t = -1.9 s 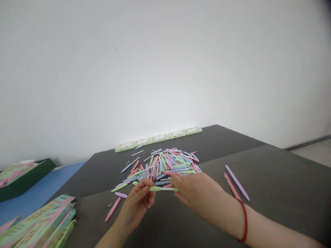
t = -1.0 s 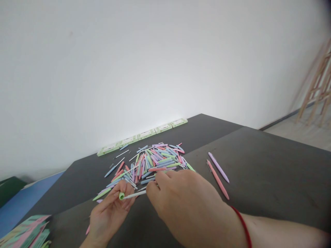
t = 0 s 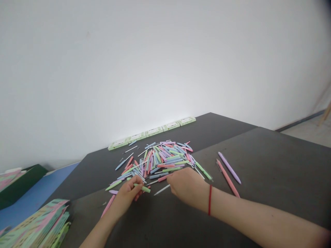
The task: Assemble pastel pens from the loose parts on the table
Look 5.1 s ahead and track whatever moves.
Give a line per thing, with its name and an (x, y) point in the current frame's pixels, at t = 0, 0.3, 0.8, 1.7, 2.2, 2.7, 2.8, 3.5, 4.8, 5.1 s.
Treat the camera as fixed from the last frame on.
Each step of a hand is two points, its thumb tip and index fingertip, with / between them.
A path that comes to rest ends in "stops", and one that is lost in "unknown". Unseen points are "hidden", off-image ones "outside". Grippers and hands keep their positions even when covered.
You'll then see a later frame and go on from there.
green pen tip section: (143, 188) (144, 189) (133, 188) (130, 184) (137, 183) (140, 183) (143, 186) (142, 187) (141, 181) (145, 182)
white pen refill: (163, 189) (162, 191) (159, 187) (149, 185) (154, 184) (156, 184) (157, 187) (156, 188) hidden hidden
green pen barrel with clip: hidden hidden hidden hidden hidden hidden hidden hidden (161, 201) (168, 186)
left hand: (145, 184)/(143, 188) (146, 187)/(144, 190) (134, 182)/(134, 187) (130, 180)/(130, 182) (135, 178)/(137, 181) (137, 180)/(139, 183) (141, 182)/(141, 185) (142, 183)/(141, 179) (141, 177)/(143, 177) (144, 177)/(146, 180)
right hand: (173, 184)/(175, 188) (173, 188)/(175, 190) (171, 183)/(174, 187) (171, 192)/(170, 197) (171, 190)/(169, 193) (171, 186)/(171, 189) (168, 186)/(170, 191) (162, 189)/(165, 197) (152, 199)/(139, 195) (155, 191)/(150, 189)

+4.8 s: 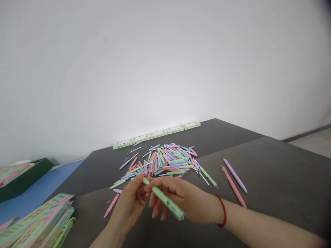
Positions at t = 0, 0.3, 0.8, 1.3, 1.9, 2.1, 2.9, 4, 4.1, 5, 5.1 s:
green pen tip section: (146, 181) (150, 183) (143, 183) (144, 182) (145, 183) (148, 184) (148, 185) (150, 185) (151, 185) (136, 179) (154, 192)
white pen refill: hidden hidden (148, 189) (151, 187) (151, 188) hidden hidden hidden hidden (165, 179) (167, 173)
green pen barrel with clip: (168, 203) (174, 188) (170, 213) (172, 207) (171, 207) (169, 212) (181, 174) (180, 184) (178, 191) (188, 213) (186, 208)
left hand: (146, 177)/(148, 178) (149, 178)/(151, 181) (141, 180)/(146, 178) (142, 180)/(148, 179) (144, 180)/(149, 180) (146, 180)/(150, 180) (153, 185)/(156, 181) (150, 181)/(157, 182) (150, 180)/(156, 182) (146, 179)/(147, 183) (156, 191)/(154, 197)
right hand: (159, 199)/(147, 195) (161, 192)/(157, 189) (157, 205)/(152, 200) (158, 201)/(154, 197) (158, 200)/(153, 197) (158, 202)/(154, 198) (168, 177)/(167, 177) (163, 189)/(163, 188) (162, 192)/(159, 190) (168, 181)/(166, 183) (170, 177)/(168, 179)

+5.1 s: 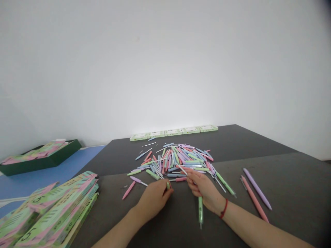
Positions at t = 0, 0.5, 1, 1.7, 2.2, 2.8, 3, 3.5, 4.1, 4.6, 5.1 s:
green pen tip section: (168, 185) (167, 182) (164, 177) (159, 173) (157, 170) (160, 171) (161, 171) (161, 173) (164, 175) stops
white pen refill: (183, 170) (185, 168) (186, 168) (183, 170) (178, 184) (176, 185) (174, 187) (173, 188) (171, 188) (172, 183) (171, 184)
green pen barrel with clip: (201, 208) (199, 204) (199, 202) (200, 204) hidden hidden hidden hidden hidden hidden hidden
left hand: (171, 185)/(168, 190) (170, 186)/(169, 190) (168, 184)/(165, 189) (160, 170)/(164, 172) (158, 168)/(159, 169) (160, 169)/(164, 170) (159, 169)/(165, 172) (161, 170)/(164, 176) (162, 172)/(163, 181) stops
right hand: (186, 174)/(183, 176) (187, 171)/(183, 170) (188, 172)/(183, 170) (186, 173)/(183, 170) (183, 194)/(172, 186) (176, 194)/(171, 189) (177, 197)/(168, 189) (176, 198)/(167, 189) (177, 194)/(173, 178) (178, 188)/(177, 186) (177, 187)/(176, 183)

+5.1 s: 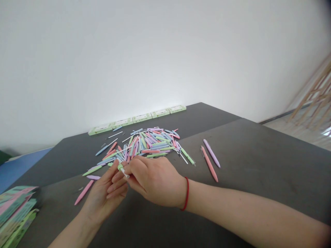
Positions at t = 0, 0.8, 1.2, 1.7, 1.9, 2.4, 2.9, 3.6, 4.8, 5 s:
green pen tip section: (121, 167) (122, 167) (126, 168) (129, 167) (129, 167) (128, 166) (128, 169) (127, 171) (111, 167) (112, 167)
white pen refill: (126, 174) (127, 173) (131, 171) (141, 163) (140, 164) (138, 164) (142, 168) hidden hidden hidden
green pen barrel with clip: hidden hidden hidden hidden (154, 172) (161, 179) (156, 169) (148, 172) (132, 164) (132, 165)
left hand: (119, 165)/(115, 175) (120, 164)/(117, 175) (125, 165)/(121, 176) (125, 165)/(127, 165) (124, 164)/(127, 165) (123, 162)/(127, 164) (127, 164)/(131, 167) (129, 167)/(136, 169) (119, 162)/(126, 164) (120, 163)/(127, 164)
right hand: (125, 178)/(128, 173) (128, 176)/(129, 173) (131, 173)/(133, 171) (146, 166)/(144, 149) (150, 175)/(141, 152) (165, 182)/(163, 179) (162, 172)/(161, 174) (156, 173)/(151, 175) (140, 161)/(137, 166) (139, 164)/(139, 169)

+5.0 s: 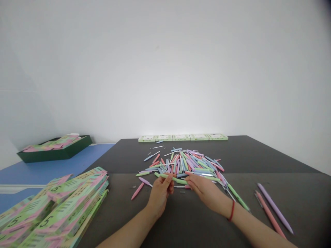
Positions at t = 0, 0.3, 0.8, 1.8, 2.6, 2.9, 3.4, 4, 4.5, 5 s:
green pen tip section: (165, 176) (166, 177) (167, 177) (168, 177) (167, 175) (167, 172) (159, 164) (162, 166) (164, 170) (164, 171)
left hand: (173, 175)/(175, 178) (175, 176)/(176, 179) (176, 176)/(177, 179) (176, 177)/(178, 180) (175, 175)/(179, 174) (171, 170)/(174, 170) (167, 164)/(170, 166) (169, 165)/(171, 166) (169, 168)/(174, 171) (169, 170)/(174, 172)
right hand: (188, 182)/(185, 188) (187, 186)/(186, 187) (187, 187)/(189, 194) (185, 188)/(186, 198) (185, 185)/(184, 189) (188, 186)/(183, 178) (185, 182)/(179, 182) (188, 181)/(185, 183) (185, 180)/(183, 185) (181, 185)/(181, 190)

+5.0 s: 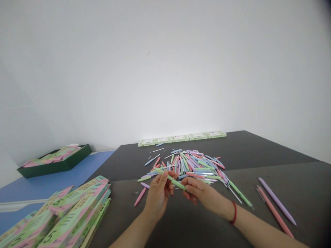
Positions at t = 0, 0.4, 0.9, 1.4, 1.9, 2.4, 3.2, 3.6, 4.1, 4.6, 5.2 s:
green pen tip section: (164, 174) (165, 176) (149, 166) (157, 170) (158, 172) (157, 175) (185, 196) (181, 185) (171, 174) (168, 173) (168, 178)
white pen refill: hidden hidden (170, 176) (179, 183) (182, 187) (182, 191) hidden hidden hidden hidden hidden
green pen barrel with clip: (179, 185) (181, 184) (196, 181) (201, 188) (203, 189) (198, 192) hidden hidden (183, 190) stops
left hand: (169, 173)/(174, 175) (169, 172)/(173, 177) (156, 162)/(164, 168) (163, 166)/(173, 175) (166, 168)/(175, 179) (164, 171)/(175, 182) (195, 198)/(204, 196) (191, 188)/(198, 187) (178, 175)/(185, 178) (174, 174)/(180, 181) (173, 176)/(178, 179)
right hand: (183, 187)/(182, 192) (184, 189)/(187, 194) (193, 181)/(195, 188) (193, 184)/(195, 192) (193, 186)/(197, 194) (191, 187)/(194, 197) (190, 195)/(186, 199) (189, 194)/(184, 196) (183, 198)/(181, 200) (179, 192)/(186, 204) (183, 193)/(186, 198)

